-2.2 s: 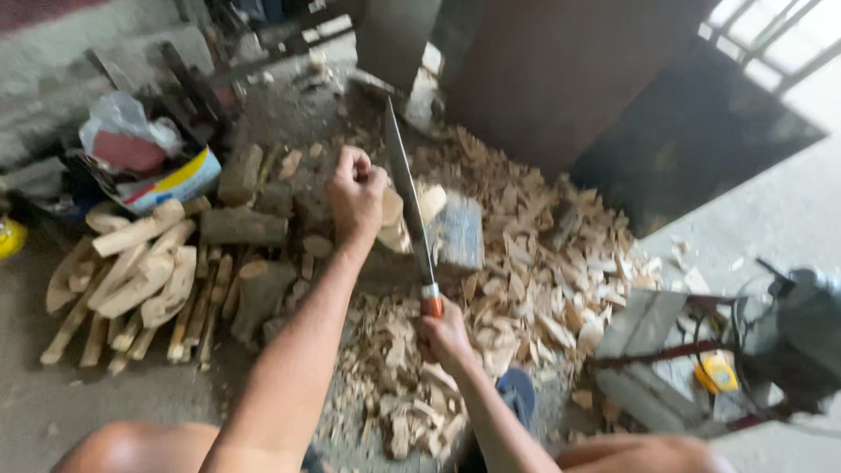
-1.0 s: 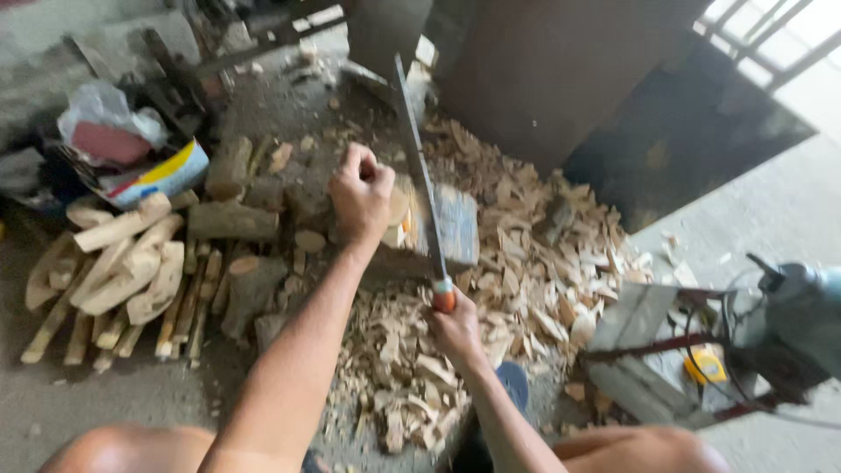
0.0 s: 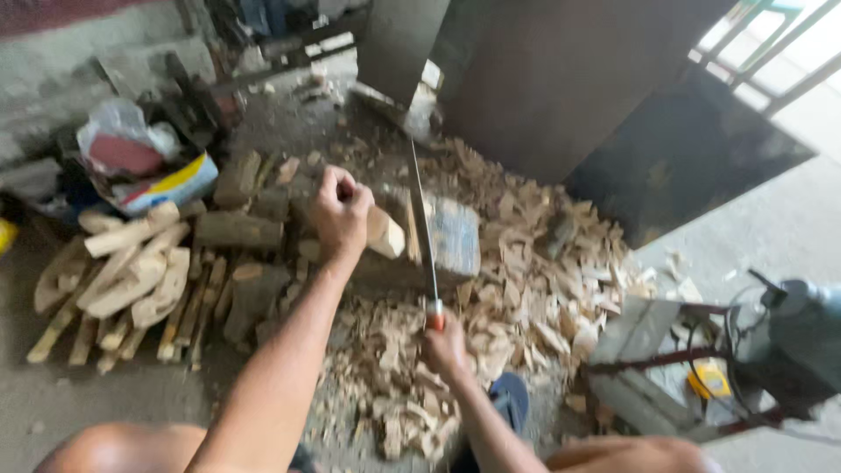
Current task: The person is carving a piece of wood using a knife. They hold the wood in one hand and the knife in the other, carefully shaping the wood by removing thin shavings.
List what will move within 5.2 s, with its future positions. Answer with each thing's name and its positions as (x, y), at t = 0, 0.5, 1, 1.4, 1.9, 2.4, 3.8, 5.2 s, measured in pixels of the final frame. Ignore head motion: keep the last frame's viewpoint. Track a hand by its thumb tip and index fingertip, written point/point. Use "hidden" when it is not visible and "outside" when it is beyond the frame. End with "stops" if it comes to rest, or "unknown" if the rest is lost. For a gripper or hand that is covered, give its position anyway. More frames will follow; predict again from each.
machete with orange handle: (423, 236) (409, 240) (411, 259) (430, 270) (454, 222) (407, 256) (424, 246) (416, 241)
piece of wood being carved: (380, 230) (391, 241) (381, 246) (359, 249) (385, 233) (376, 232) (395, 229) (396, 240)
left hand: (359, 192)/(351, 198) (383, 203)/(373, 209) (369, 197)/(360, 203) (315, 212)/(317, 225) (371, 207)/(374, 207) (362, 198)/(366, 208) (381, 195)/(377, 213) (380, 205)/(374, 220)
right hand: (416, 334)/(424, 324) (410, 343)/(417, 323) (409, 349)/(412, 336) (432, 356)/(438, 349) (438, 348)/(448, 340) (419, 363)/(426, 347) (422, 361)/(429, 341) (422, 356)/(429, 339)

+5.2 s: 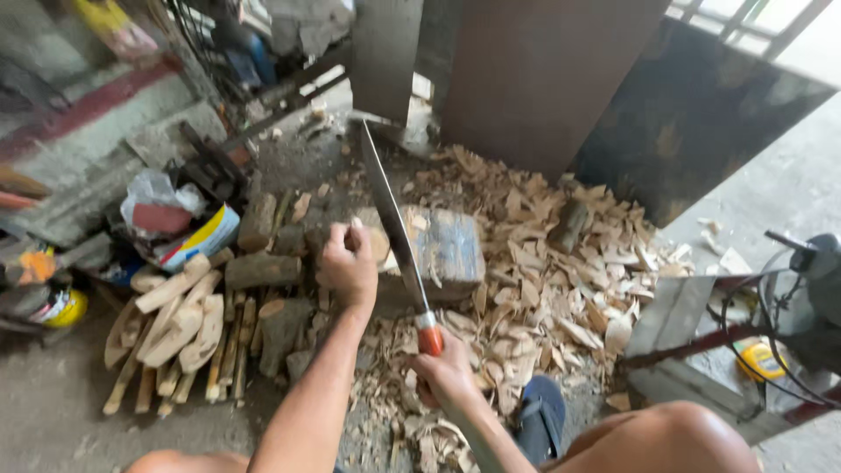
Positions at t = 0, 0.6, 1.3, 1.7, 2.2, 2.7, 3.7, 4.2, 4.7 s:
machete with orange handle: (398, 243) (404, 238) (397, 228) (390, 236) (551, 192) (386, 254) (433, 224) (426, 211) (397, 239)
piece of wood being carved: (376, 246) (378, 248) (375, 238) (377, 248) (383, 251) (369, 258) (378, 223) (368, 238) (368, 259)
left hand: (355, 215)/(354, 229) (360, 218)/(356, 231) (352, 211)/(352, 229) (353, 217)/(354, 230) (353, 220)/(353, 235) (330, 237)/(337, 242) (391, 251)/(372, 214) (382, 258)/(356, 219) (377, 270)/(355, 234)
right hand: (416, 351)/(422, 334) (405, 359)/(412, 346) (409, 349)/(413, 333) (405, 349)/(405, 335) (443, 326)/(446, 333) (415, 361)/(420, 352) (442, 347)/(453, 348) (436, 351)/(444, 343) (425, 352)/(427, 337)

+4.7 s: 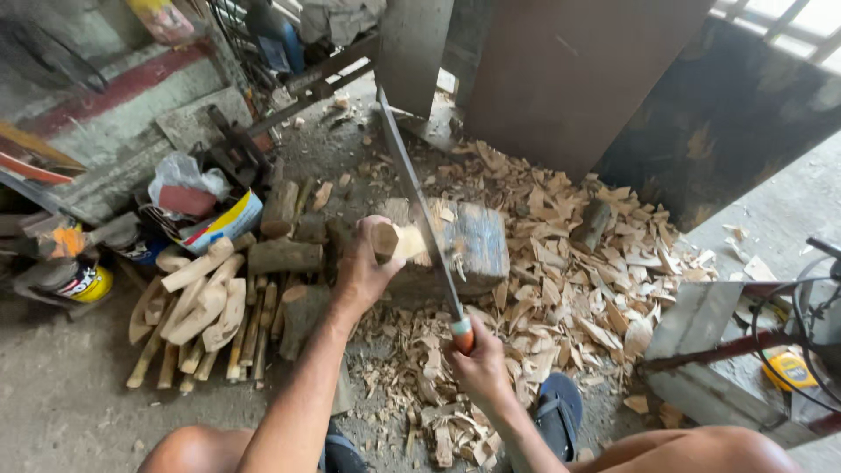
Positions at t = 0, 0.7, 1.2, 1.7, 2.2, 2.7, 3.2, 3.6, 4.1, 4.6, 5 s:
machete with orange handle: (423, 223) (430, 231) (424, 228) (488, 180) (412, 212) (417, 219) (422, 239) (441, 205) (452, 235) (418, 228) (549, 179)
piece of wood being carved: (394, 242) (403, 237) (400, 242) (411, 247) (405, 253) (411, 243) (420, 258) (396, 232) (399, 217) (399, 221) (399, 228)
left hand: (402, 253)/(382, 216) (413, 254)/(402, 219) (414, 257)/(397, 232) (414, 262)/(399, 232) (417, 269)/(404, 237) (411, 269)/(402, 240) (395, 258)/(407, 253) (388, 221)/(395, 212) (407, 233)/(385, 186) (405, 242)/(394, 202) (401, 245)/(381, 206)
right hand: (446, 336)/(449, 322) (430, 348)/(441, 335) (441, 350)/(445, 334) (457, 323)/(461, 322) (447, 341)/(450, 334) (437, 337)/(441, 327) (450, 352)/(450, 338) (469, 352)/(472, 343) (462, 346)/(465, 330) (430, 328)/(434, 317) (474, 311)/(477, 324)

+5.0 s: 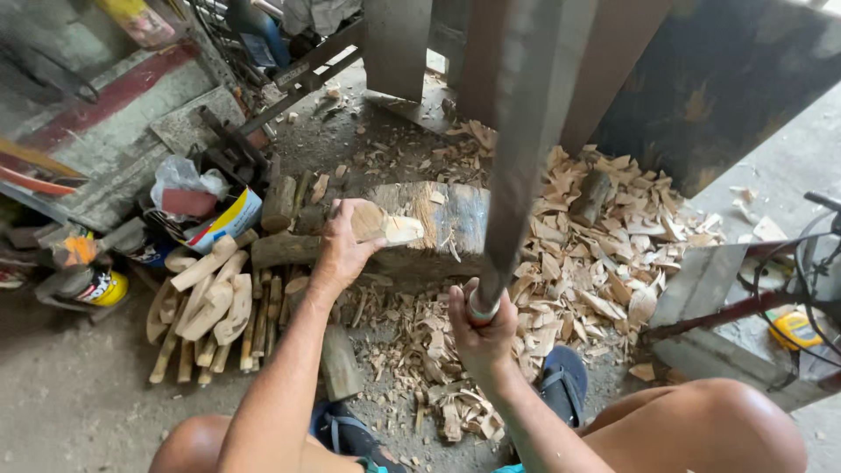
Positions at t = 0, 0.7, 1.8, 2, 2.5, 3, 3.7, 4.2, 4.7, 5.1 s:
machete with orange handle: (519, 164) (390, 220) (399, 214) (402, 185) (384, 230) (408, 165) (444, 166) (451, 179) (439, 186) (437, 164)
left hand: (385, 242)/(361, 207) (382, 242)/(362, 206) (370, 242)/(343, 210) (373, 247)/(354, 215) (362, 220)/(351, 210) (347, 206)/(348, 201) (345, 211)/(347, 207) (346, 217)/(348, 213) (347, 217)/(349, 214) (347, 209)/(350, 206)
right hand: (457, 300)/(462, 312) (423, 318)/(424, 310) (432, 321)/(434, 300) (424, 315)/(429, 311) (417, 327)/(418, 314) (429, 304)/(434, 295) (426, 315)/(428, 306) (430, 320)/(432, 318) (429, 322)/(430, 317) (429, 315)/(434, 310)

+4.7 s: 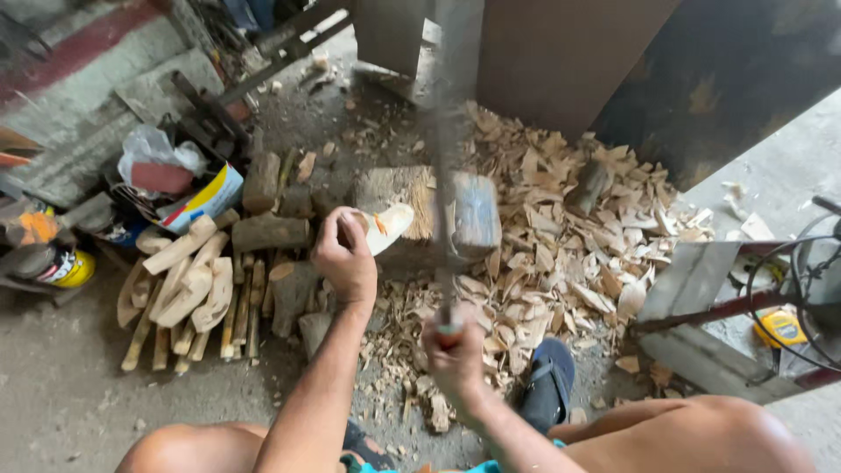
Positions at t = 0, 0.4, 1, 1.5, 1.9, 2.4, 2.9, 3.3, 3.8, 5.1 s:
machete with orange handle: (447, 177) (446, 155) (407, 172) (400, 185) (406, 157) (431, 223) (411, 201) (401, 216) (409, 218) (442, 178)
piece of wood being carved: (377, 229) (378, 210) (379, 213) (380, 206) (383, 202) (387, 212) (383, 218) (391, 220) (398, 222) (400, 224)
left hand: (346, 210)/(349, 206) (348, 202)/(351, 197) (351, 190)/(354, 185) (352, 182)/(356, 177) (356, 179)/(360, 173) (370, 178)/(369, 172) (346, 188)/(344, 199) (360, 193)/(350, 198) (374, 185)/(362, 194) (382, 196)/(370, 203)
right hand: (431, 323)/(432, 318) (432, 317)/(438, 313) (428, 306)/(430, 290) (427, 305)/(429, 295) (440, 301)/(441, 283) (440, 320)/(447, 314) (440, 322)/(446, 313) (431, 328)/(429, 309) (433, 325)/(433, 302) (450, 308)/(454, 299)

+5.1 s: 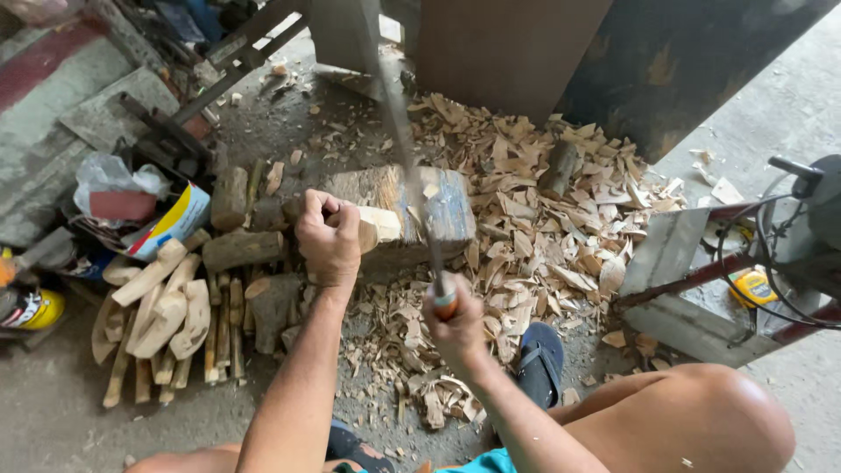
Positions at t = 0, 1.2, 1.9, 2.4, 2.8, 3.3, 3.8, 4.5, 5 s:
machete with orange handle: (410, 177) (383, 191) (409, 158) (407, 138) (420, 221) (411, 146) (392, 182) (412, 171) (405, 153)
piece of wood being carved: (369, 227) (372, 223) (373, 223) (365, 204) (352, 207) (358, 203) (359, 214) (364, 233) (369, 220)
left hand: (348, 201)/(337, 209) (354, 201)/(343, 211) (348, 184)/(337, 196) (343, 174)/(329, 184) (310, 166)/(306, 175) (379, 215)/(347, 178) (382, 224)/(346, 191) (387, 237)/(349, 204) (391, 230)/(362, 198)
right hand: (428, 306)/(432, 298) (425, 312)/(425, 301) (430, 301)/(431, 294) (430, 282)/(432, 280) (433, 319)/(438, 305) (433, 280)/(438, 282) (422, 303)/(425, 294) (427, 299)/(429, 301) (425, 293)/(428, 288)

